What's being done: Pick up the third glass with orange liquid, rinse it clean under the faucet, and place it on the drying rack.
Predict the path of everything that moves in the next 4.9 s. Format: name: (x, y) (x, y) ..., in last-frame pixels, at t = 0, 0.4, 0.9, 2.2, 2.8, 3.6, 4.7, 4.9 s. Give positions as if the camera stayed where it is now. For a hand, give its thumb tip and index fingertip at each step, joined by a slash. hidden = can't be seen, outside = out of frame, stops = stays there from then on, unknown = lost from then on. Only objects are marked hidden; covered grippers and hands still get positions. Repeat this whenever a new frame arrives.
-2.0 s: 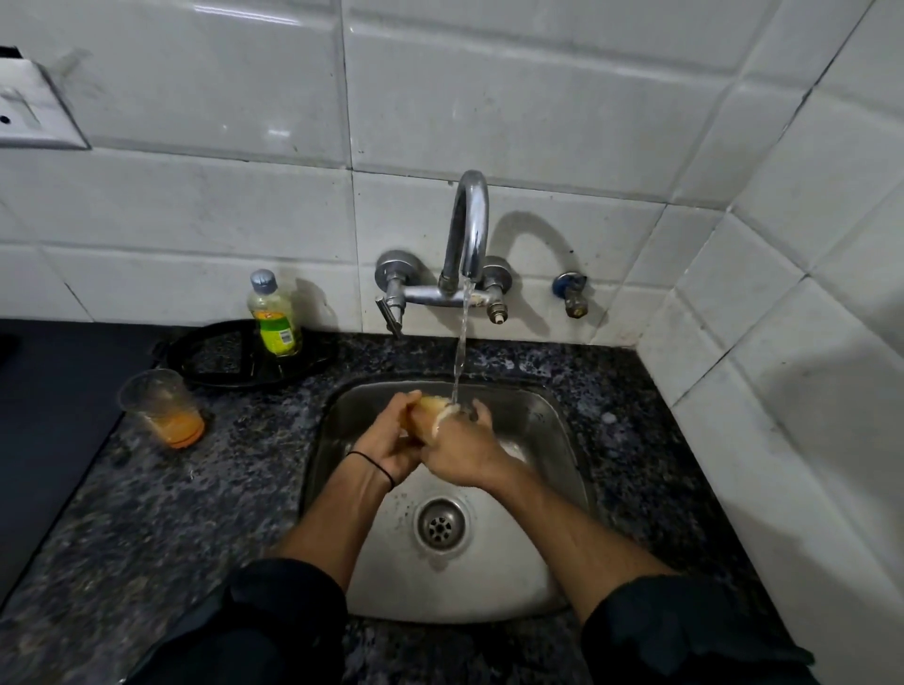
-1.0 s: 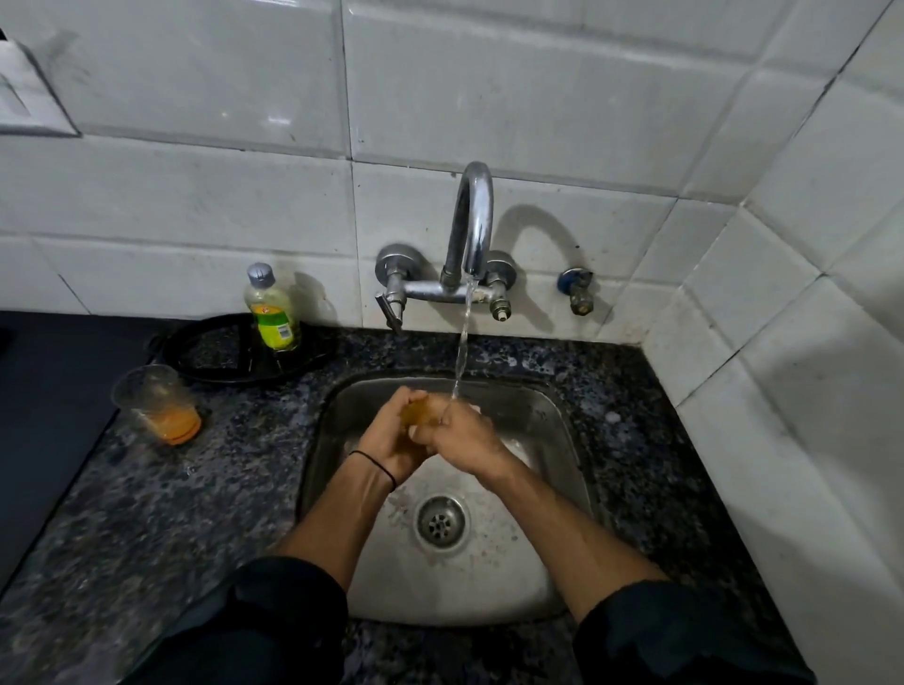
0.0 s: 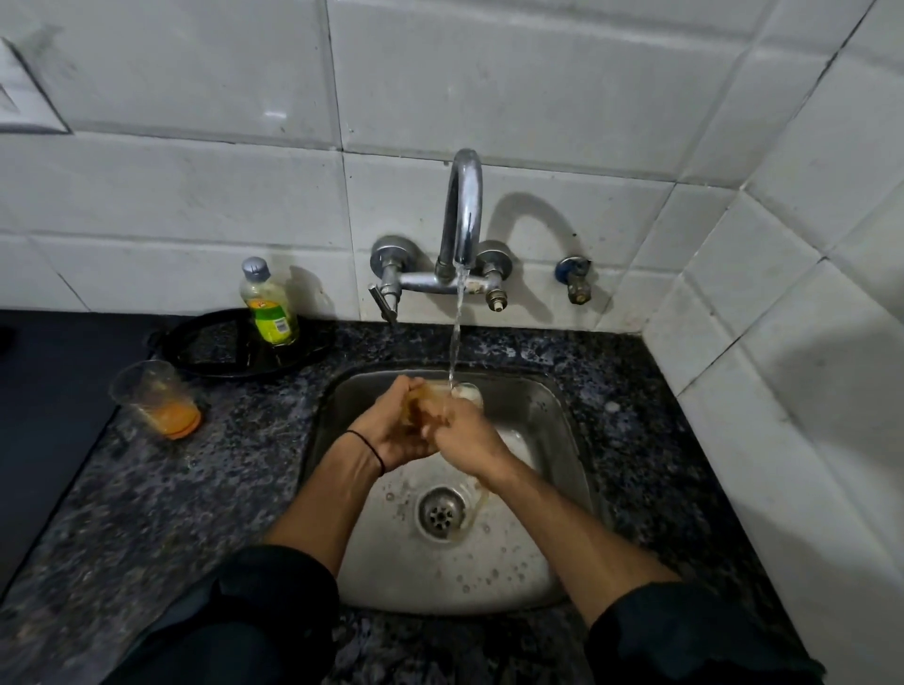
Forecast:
clear drinking glass: (441, 404) (438, 414) (443, 399) (448, 405) (446, 407) (455, 431) (445, 424) (451, 397)
left hand: (425, 381)/(443, 395) (426, 388)/(432, 391) (423, 380)/(444, 390) (437, 352)/(476, 378) (423, 354)/(465, 382) (419, 371)/(465, 395) (479, 418)/(470, 397) (475, 403)/(453, 375)
right hand: (426, 431)/(403, 420) (415, 425)/(395, 408) (411, 389)/(412, 413) (442, 334)/(441, 365) (456, 335)/(450, 367) (431, 357)/(438, 397) (417, 361)/(434, 401) (437, 346)/(449, 385)

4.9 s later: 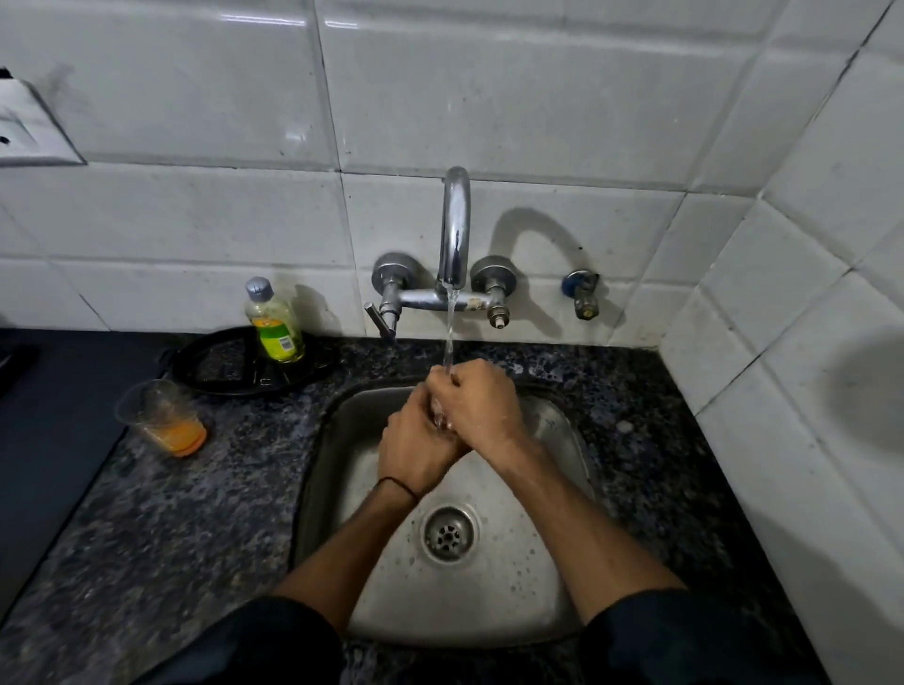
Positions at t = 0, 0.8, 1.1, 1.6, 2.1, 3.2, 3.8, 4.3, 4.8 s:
clear drinking glass: (446, 418) (442, 446) (434, 428) (429, 426) (439, 399) (431, 427) (442, 424) (431, 434) (422, 439)
left hand: (471, 424)/(450, 395) (477, 453)/(468, 426) (469, 427)/(442, 411) (458, 444)/(438, 417) (440, 440)/(438, 394) (425, 401)/(426, 408) (434, 402)/(450, 414) (419, 415)/(436, 427) (414, 413)/(423, 420)
right hand: (431, 366)/(443, 406) (431, 377)/(443, 413) (394, 387)/(428, 423) (405, 412)/(419, 434) (411, 423)/(411, 436) (414, 490)/(385, 444) (434, 453)/(425, 428) (406, 463)/(397, 454) (409, 472)/(395, 444)

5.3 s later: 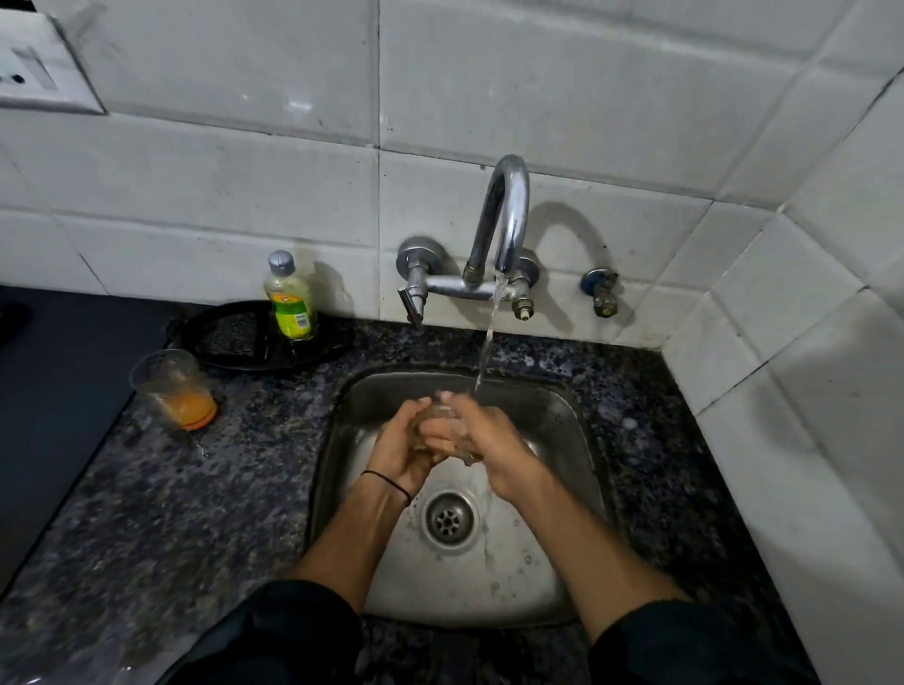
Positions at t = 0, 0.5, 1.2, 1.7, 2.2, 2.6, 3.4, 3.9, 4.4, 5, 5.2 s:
clear drinking glass: (444, 428) (460, 400) (460, 423) (453, 423) (451, 422) (450, 428) (448, 433) (452, 424) (452, 431) (446, 427) (454, 421)
left hand: (434, 402)/(448, 409) (485, 410)/(455, 371) (447, 399)/(468, 407) (441, 397)/(453, 404) (437, 383)/(446, 399) (444, 404)/(469, 420) (456, 408)/(468, 423) (450, 400)/(466, 413) (449, 408)/(452, 415) (443, 400)/(438, 409) (455, 388)/(428, 385)
right hand: (436, 403)/(423, 422) (469, 414)/(453, 413) (446, 445)/(450, 442) (456, 448)/(446, 429) (439, 460)/(422, 406) (463, 459)/(434, 440) (456, 454)/(436, 436) (458, 448)/(438, 425) (437, 480)/(415, 437) (427, 464)/(406, 424) (455, 410)/(439, 414)

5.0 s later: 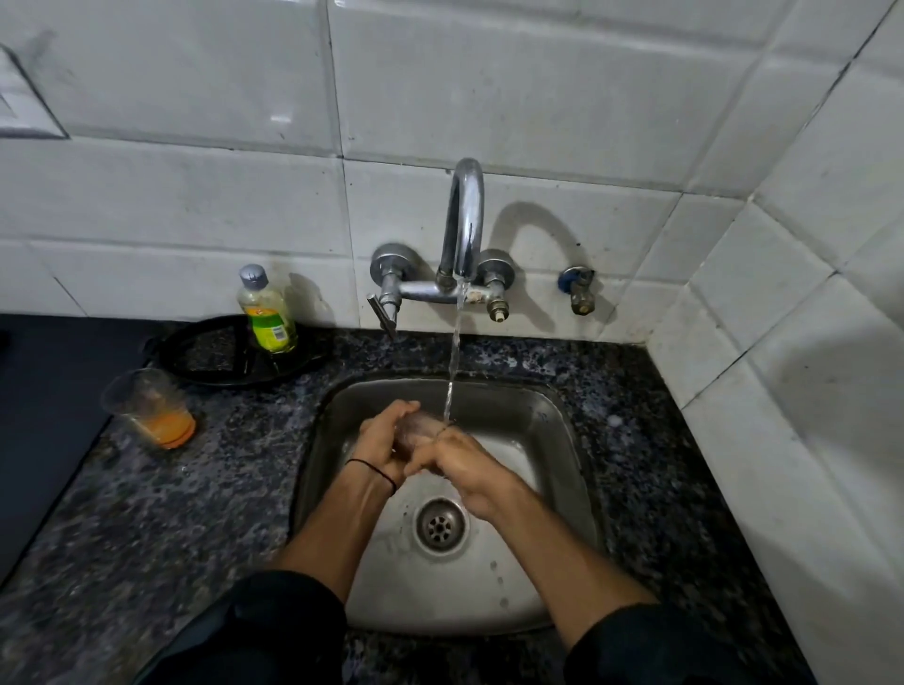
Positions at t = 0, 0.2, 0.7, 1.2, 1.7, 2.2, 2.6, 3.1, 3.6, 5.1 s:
clear drinking glass: (424, 434) (432, 427) (447, 406) (459, 419) (451, 427) (428, 421) (419, 411) (453, 440) (443, 430) (445, 394)
left hand: (421, 406)/(417, 416) (431, 393)/(405, 392) (473, 384)/(467, 392) (429, 372)/(487, 399) (434, 377)/(471, 422) (413, 384)/(423, 394) (391, 381)/(452, 396) (436, 363)/(472, 386) (412, 354)/(448, 391) (407, 346)/(393, 335)
right hand: (403, 472)/(382, 433) (431, 416)/(417, 420) (469, 445)/(445, 452) (493, 395)/(451, 401) (455, 370)/(460, 380) (446, 393)/(444, 388) (443, 398)/(439, 380) (430, 367)/(455, 391) (424, 354)/(448, 386) (434, 404)/(447, 415)

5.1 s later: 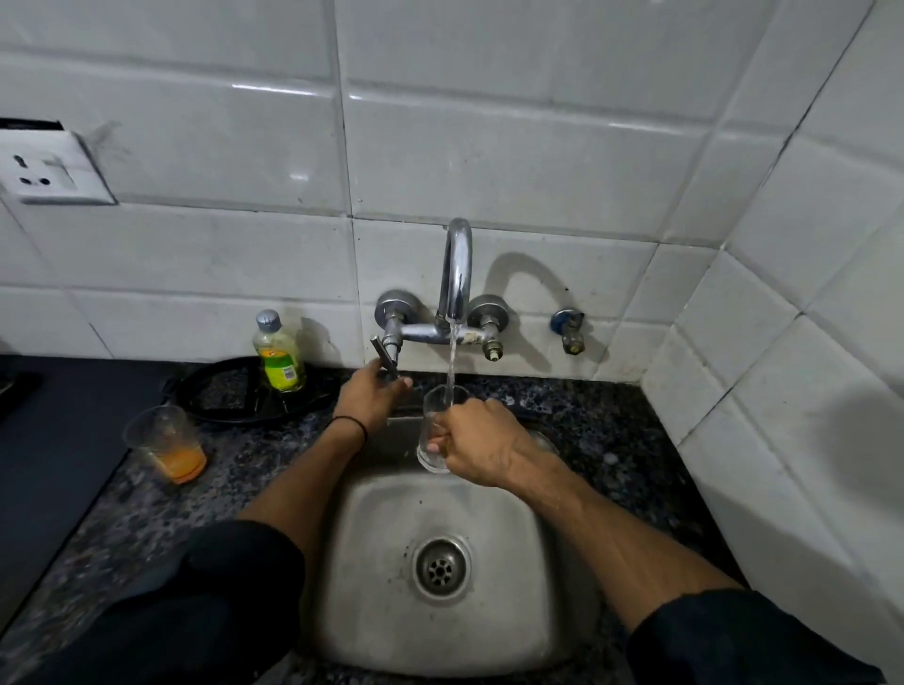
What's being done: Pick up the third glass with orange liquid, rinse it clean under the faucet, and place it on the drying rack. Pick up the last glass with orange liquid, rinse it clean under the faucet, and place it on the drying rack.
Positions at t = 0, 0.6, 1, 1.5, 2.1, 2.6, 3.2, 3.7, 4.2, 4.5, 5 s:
clear drinking glass: (441, 428) (437, 416) (443, 419) (441, 431) (366, 458) outside outside outside outside outside outside
left hand: (407, 383)/(394, 373) (411, 395)/(423, 413) (464, 423)/(440, 398) (474, 447)/(449, 405) (398, 454)/(375, 406) outside outside outside outside outside (61, 489)/(75, 475)
right hand: (429, 437)/(442, 448) (437, 414)/(435, 431) (478, 415)/(449, 413) (451, 482)/(455, 434) (337, 502)/(362, 426) outside outside outside outside outside (143, 407)/(152, 393)

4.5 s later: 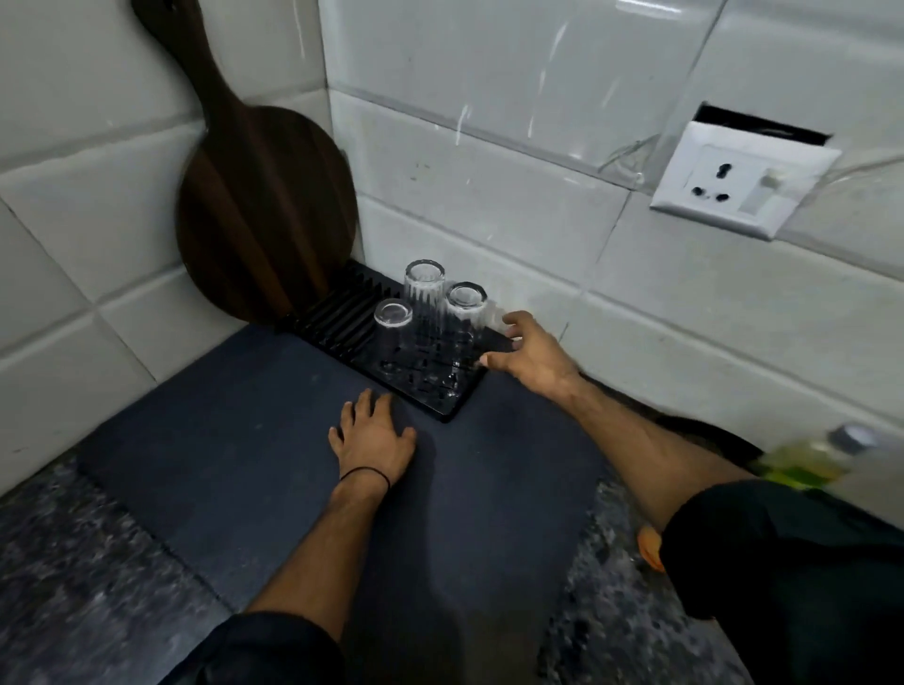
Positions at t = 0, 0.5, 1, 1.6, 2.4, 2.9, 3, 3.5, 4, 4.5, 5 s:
clear drinking glass: (650, 544) (650, 544) (681, 534) outside outside outside outside outside outside outside outside
left hand: (408, 426)/(386, 394) (591, 545)/(589, 526) (615, 588)/(602, 528) outside outside outside outside outside outside outside outside
right hand: (483, 361)/(504, 324) (782, 543)/(787, 524) (687, 572)/(722, 584) outside outside outside outside outside outside outside outside

